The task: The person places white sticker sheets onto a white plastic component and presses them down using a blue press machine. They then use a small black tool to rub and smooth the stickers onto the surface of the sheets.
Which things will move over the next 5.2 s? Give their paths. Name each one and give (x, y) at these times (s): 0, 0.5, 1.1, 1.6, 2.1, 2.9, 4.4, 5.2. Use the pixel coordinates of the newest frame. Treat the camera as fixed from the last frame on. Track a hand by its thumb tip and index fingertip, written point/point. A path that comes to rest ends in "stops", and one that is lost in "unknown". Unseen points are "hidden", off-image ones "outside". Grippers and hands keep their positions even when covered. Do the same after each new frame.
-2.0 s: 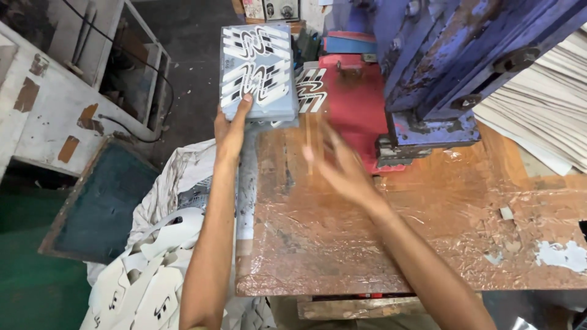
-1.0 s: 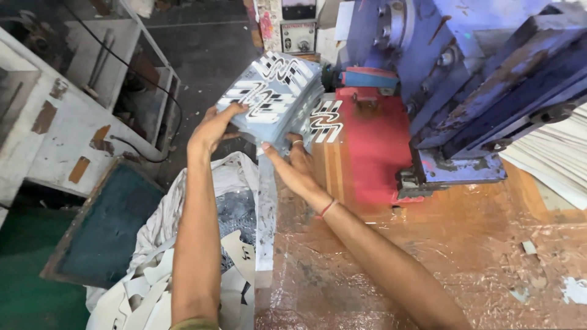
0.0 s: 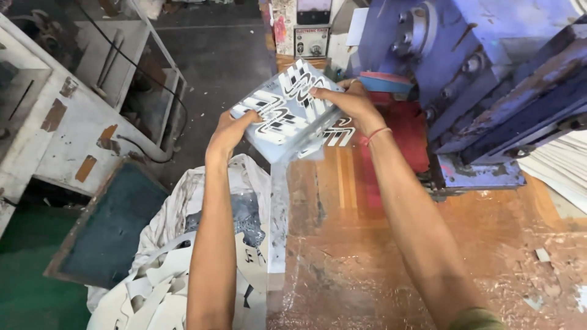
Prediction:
thick stack of printed sticker sheets: (288, 108) (290, 105) (326, 208) (450, 287) (445, 303) (447, 291) (492, 301) (500, 316)
smaller stack of printed sticker sheets: (307, 145) (307, 145) (307, 145) (302, 120) (296, 125) (298, 196) (325, 199) (319, 136)
left hand: (255, 117)/(259, 114) (261, 115)/(263, 112) (268, 221)/(286, 203) (268, 94)/(226, 112) (275, 108)/(265, 113) (274, 191)/(250, 161) (306, 222)/(285, 170) (311, 130)/(306, 112)
right hand: (313, 92)/(332, 93) (316, 92)/(322, 100) (348, 249)/(366, 173) (508, 318)/(510, 278) (495, 325)/(494, 299) (496, 307)/(496, 281) (546, 316)/(552, 290) (544, 320)/(548, 299)

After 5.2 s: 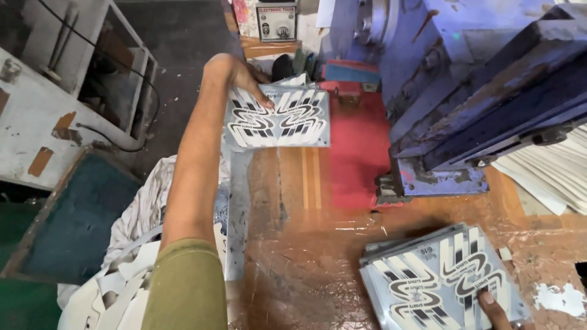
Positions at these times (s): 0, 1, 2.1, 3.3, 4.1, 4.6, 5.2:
thick stack of printed sticker sheets: (442, 282) (420, 267) (498, 239) (490, 238) stops
small black rubbing cloth: hidden hidden hidden outside (513, 319) outside (580, 266)
left hand: (269, 111)/(267, 92) (419, 315)/(366, 258) (497, 220)/(506, 171) outside/(500, 323) (502, 321)/(504, 312) outside/(501, 319) (526, 225)/(518, 201)
right hand: (476, 285)/(483, 266) (464, 276)/(465, 246) (425, 318)/(436, 313) outside outside outside (571, 265)/(582, 259)

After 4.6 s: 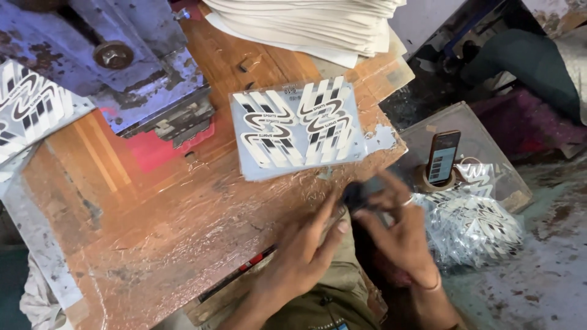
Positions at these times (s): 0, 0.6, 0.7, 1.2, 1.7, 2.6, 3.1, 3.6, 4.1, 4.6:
small black rubbing cloth: (358, 194) (358, 110) (357, 127) (379, 166) (387, 169) (325, 60) (385, 135) (344, 153) (305, 114) (406, 163)
clear sheet with white stickers: hidden (306, 117) (306, 117) (305, 116) (299, 118) (298, 117) (183, 206) (170, 209) stops
clear sheet with white stickers: hidden hidden hidden hidden hidden hidden (300, 126) (300, 126) (297, 120) (174, 195)
left hand: (339, 217)/(333, 188) (319, 95)/(302, 76) (317, 96)/(301, 81) (313, 85)/(304, 81) (301, 90)/(305, 69) (286, 100)/(277, 81) (175, 195)/(161, 168) (298, 105)/(291, 79) (287, 97)/(292, 81) (164, 189)/(162, 179)
right hand: (359, 213)/(374, 176) (352, 113)/(358, 103) (351, 133)/(351, 124) (381, 171)/(380, 162) (389, 174)/(388, 162) (317, 67)/(323, 65) (378, 137)/(384, 122) (351, 159)/(350, 147) (307, 117)/(309, 105) (406, 169)/(407, 154)

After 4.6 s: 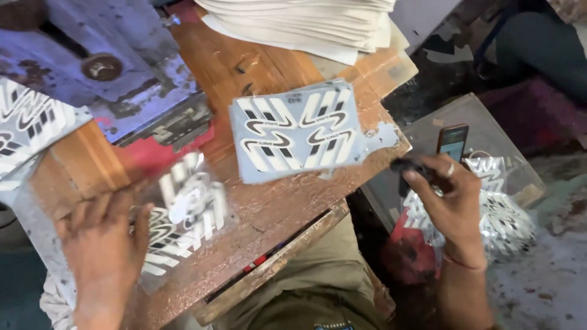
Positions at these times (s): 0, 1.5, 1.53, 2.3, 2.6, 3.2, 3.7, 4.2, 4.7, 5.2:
small black rubbing cloth: (408, 170) (402, 163) (400, 160) (329, 94) (311, 173) (372, 139) (351, 154) (343, 193) (359, 204) (362, 203)
clear sheet with white stickers: (295, 131) (170, 218) (154, 219) (154, 219) (154, 219) hidden hidden hidden hidden hidden
clear sheet with white stickers: hidden (297, 133) (297, 133) (301, 128) (297, 132) (127, 235) (127, 235) (127, 235) hidden hidden
clear sheet with white stickers: hidden hidden hidden hidden hidden (300, 134) (300, 132) (298, 138) (164, 232) (159, 223)
left hand: (160, 203)/(158, 193) (169, 207)/(159, 185) (186, 201)/(174, 177) (289, 110)/(284, 93) (292, 107)/(283, 95) (267, 152)/(244, 107) (296, 114)/(290, 95) (278, 113)/(276, 109) (109, 224)/(113, 214) (110, 219)/(116, 209)
right hand: (408, 176)/(409, 160) (399, 172)/(400, 160) (393, 165)/(395, 151) (320, 104)/(333, 94) (302, 180)/(302, 172) (361, 142)/(369, 126) (341, 151)/(343, 148) (334, 202)/(334, 188) (361, 204)/(357, 189) (363, 201)/(361, 182)

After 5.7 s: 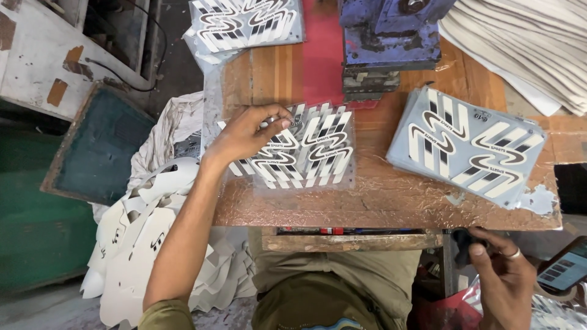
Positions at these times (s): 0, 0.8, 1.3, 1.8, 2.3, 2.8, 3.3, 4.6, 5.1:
small black rubbing cloth: (477, 244) (522, 189) (486, 206) (514, 126) (576, 224) (526, 180) (509, 177) hidden outside
clear sheet with white stickers: (301, 149) (282, 140) (282, 140) (282, 140) hidden hidden hidden hidden hidden
clear sheet with white stickers: (467, 148) (467, 148) (459, 139) (466, 141) (305, 145) (289, 134) (289, 134) hidden hidden
clear sheet with white stickers: hidden hidden hidden hidden (456, 144) (456, 144) (461, 141) (314, 146) (300, 135)
left hand: (289, 124)/(291, 119) (464, 119)/(471, 98) (462, 121)/(471, 103) (464, 119)/(478, 103) (332, 136)/(335, 113) (463, 120)/(470, 100) (466, 118)/(471, 103) (324, 149)/(323, 119) (326, 184)/(327, 162)
right hand: (474, 249)/(477, 234) (495, 194)/(512, 184) (477, 207)/(488, 192) (497, 124)/(510, 124) (556, 219)/(573, 209) (506, 182)/(521, 173) (485, 180)/(492, 167) outside outside

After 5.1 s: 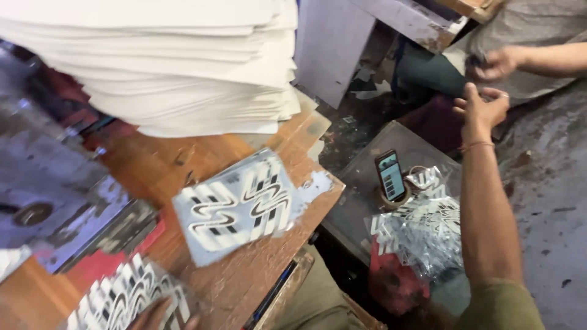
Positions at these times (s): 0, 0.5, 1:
clear sheet with white stickers: (128, 301) outside outside
left hand: (196, 310)/(178, 293) outside outside
right hand: (469, 85)/(484, 90) outside/(223, 320) outside/(126, 306)

